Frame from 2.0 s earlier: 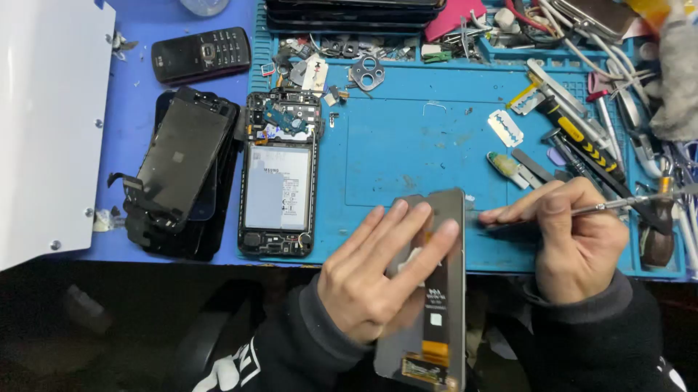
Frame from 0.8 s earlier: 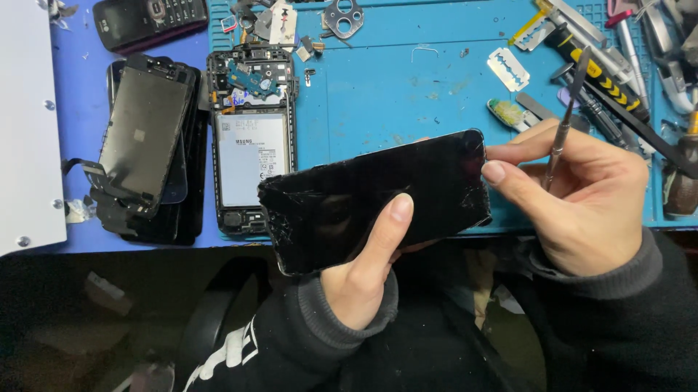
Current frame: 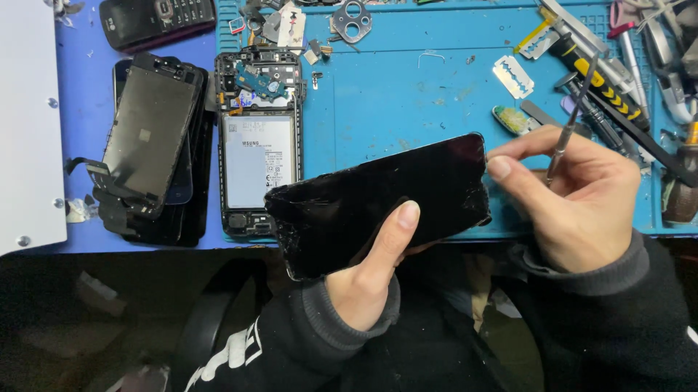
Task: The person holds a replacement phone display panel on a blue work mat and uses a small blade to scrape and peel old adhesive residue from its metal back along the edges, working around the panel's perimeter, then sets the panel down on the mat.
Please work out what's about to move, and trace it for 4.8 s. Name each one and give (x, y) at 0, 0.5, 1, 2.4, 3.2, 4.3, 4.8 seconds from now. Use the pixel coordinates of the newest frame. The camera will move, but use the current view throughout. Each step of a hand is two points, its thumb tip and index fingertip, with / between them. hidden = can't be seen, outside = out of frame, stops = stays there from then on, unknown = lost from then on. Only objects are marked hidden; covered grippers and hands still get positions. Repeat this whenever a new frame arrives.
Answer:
cracked phone display panel: (380, 207) (387, 229) (394, 227) (406, 211) (395, 189) (395, 203) (396, 212)
metal-handled scraper blade: (563, 142) (559, 135) (556, 146) (553, 281) (643, 177) (560, 187) (574, 171)
left hand: (411, 209)/(431, 192) (428, 227)/(442, 166) (428, 229)/(443, 174) (437, 238)/(392, 147) (417, 222)/(374, 152) (422, 234)/(389, 158) (414, 242)/(392, 158)
right hand: (498, 164)/(499, 153) (495, 161)/(500, 159) (495, 167)/(500, 152) (519, 206)/(524, 202) (558, 176)/(563, 164) (507, 203)/(509, 197) (520, 184)/(511, 168)

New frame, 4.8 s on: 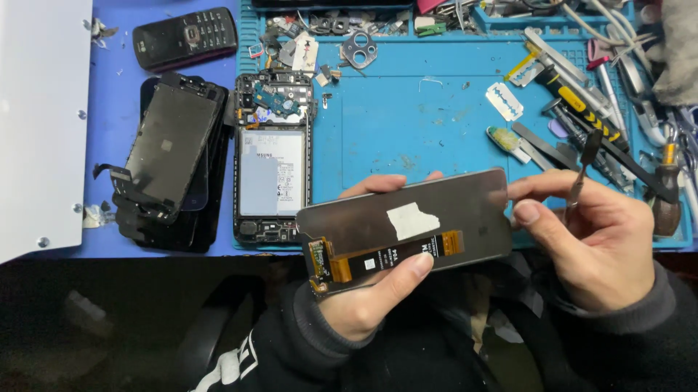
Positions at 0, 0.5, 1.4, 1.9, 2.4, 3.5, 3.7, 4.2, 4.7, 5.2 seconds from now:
cracked phone display panel: (406, 231) (393, 225) (446, 194) (448, 193) (480, 276) (455, 231) (458, 235) (465, 234) (432, 314) (454, 299)
metal-handled scraper blade: (574, 198) (539, 197) (605, 190) (607, 192) (564, 205) (640, 242) (634, 250) hidden hidden hidden
left hand: (423, 260)/(403, 180) (408, 249)/(383, 161) (406, 247)/(376, 162) (398, 240)/(383, 164) (480, 318)/(454, 230) (435, 271)/(436, 250) (436, 274)/(432, 245) (438, 284)/(419, 245) (426, 279)/(451, 267) (451, 283)/(454, 258)
right hand: (523, 209)/(514, 194) (497, 212)/(487, 185) (552, 196)/(535, 169) (552, 198)/(538, 162) (503, 214)/(510, 180) (561, 231)/(583, 201) (561, 237)/(578, 202) (570, 239)/(579, 211) (536, 388)/(521, 347) (604, 259)/(582, 254)

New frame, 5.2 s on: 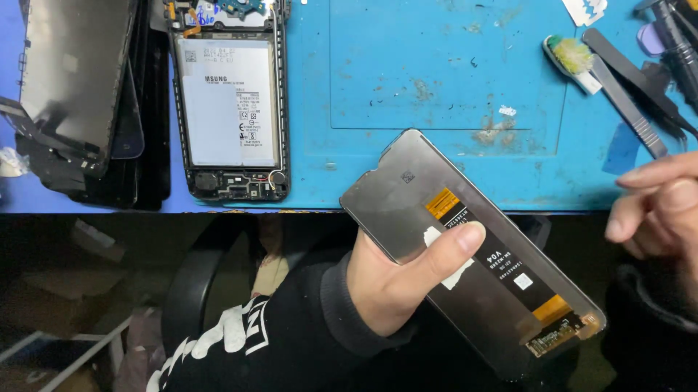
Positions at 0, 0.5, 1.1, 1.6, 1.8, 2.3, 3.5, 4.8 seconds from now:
cracked phone display panel: (472, 256) (458, 250) (459, 274) (461, 254) (458, 244) (429, 226) (432, 225) (438, 226)
metal-handled scraper blade: hidden (633, 192) (567, 151) (595, 131) (619, 123) (581, 147) (551, 206) (559, 199)
left hand: (470, 236)/(475, 198) (462, 229)/(477, 238) (476, 272)/(475, 260) (472, 274)/(486, 227) (470, 243)/(489, 225) (437, 219)/(450, 201) (442, 225)/(444, 193) (444, 227)/(456, 206)
right hand: (664, 186)/(631, 179) (672, 165)/(650, 140) (552, 140)/(553, 142) (569, 121)/(582, 127) (587, 109)/(590, 114) (515, 127)/(542, 122) (490, 166)/(489, 170) (492, 154)/(499, 169)

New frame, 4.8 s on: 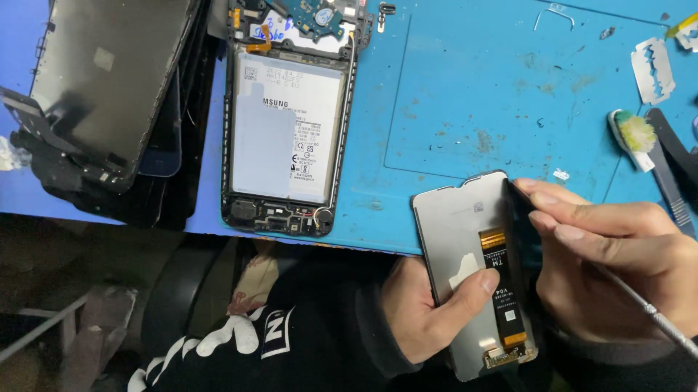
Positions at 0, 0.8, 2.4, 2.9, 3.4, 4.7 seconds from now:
cracked phone display panel: (476, 275) (473, 277) (474, 274) (483, 274) (479, 278) (461, 282)
metal-handled scraper blade: (611, 277) (610, 274) (612, 245) (628, 229) (623, 229) (637, 195)
left hand: (486, 280)/(493, 257) (483, 281)/(492, 245) outside/(522, 357) (456, 302)/(464, 283) outside/(503, 373) (472, 278)/(496, 267)
right hand: (543, 214)/(549, 232) (541, 213)/(563, 234) (546, 196)/(583, 213) (560, 185)/(580, 207) (561, 181)/(580, 202) (574, 180)/(572, 179)

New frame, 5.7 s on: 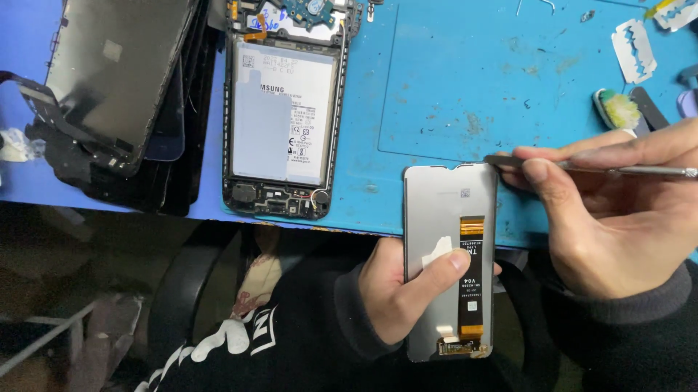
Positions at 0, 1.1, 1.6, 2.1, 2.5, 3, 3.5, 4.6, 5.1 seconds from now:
metal-handled scraper blade: (611, 169) (611, 162) (620, 169) (621, 175) (620, 169) (622, 178) (625, 181) (651, 193) (631, 212)
right hand: (545, 154)/(589, 148) (544, 153)/(588, 150) (549, 152)/(601, 145) (549, 153)/(606, 153) (552, 150)/(602, 149) (545, 158)/(604, 159) (549, 156)/(614, 162) (548, 164)/(599, 168) (544, 169)/(611, 180)

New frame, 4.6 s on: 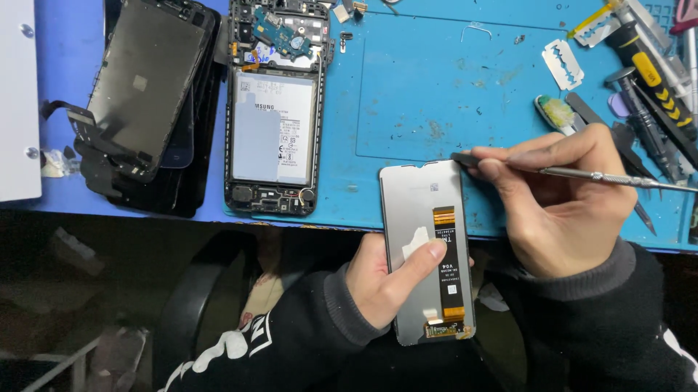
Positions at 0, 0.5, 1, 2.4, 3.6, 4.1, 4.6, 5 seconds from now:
cracked phone display panel: (428, 253) (426, 251) (425, 248) (432, 263) (470, 210) (461, 204) (462, 211) (451, 200)
metal-handled scraper blade: (576, 174) (564, 191) (560, 203) hidden (590, 236) (664, 268) (639, 246) (634, 238)
left hand: (439, 246)/(458, 239) (436, 245)/(456, 232) (435, 243)/(455, 228) (446, 271)/(450, 263) (485, 260)/(505, 230) (469, 242)/(501, 211) (477, 242)/(506, 217) (467, 232)/(493, 206)
right hand: (496, 158)/(534, 157) (495, 163)/(545, 167) (490, 169)/(543, 175) (646, 184)/(588, 208) (543, 247)/(563, 227) outside/(638, 246) (676, 216)/(631, 212) (674, 209)/(635, 198)

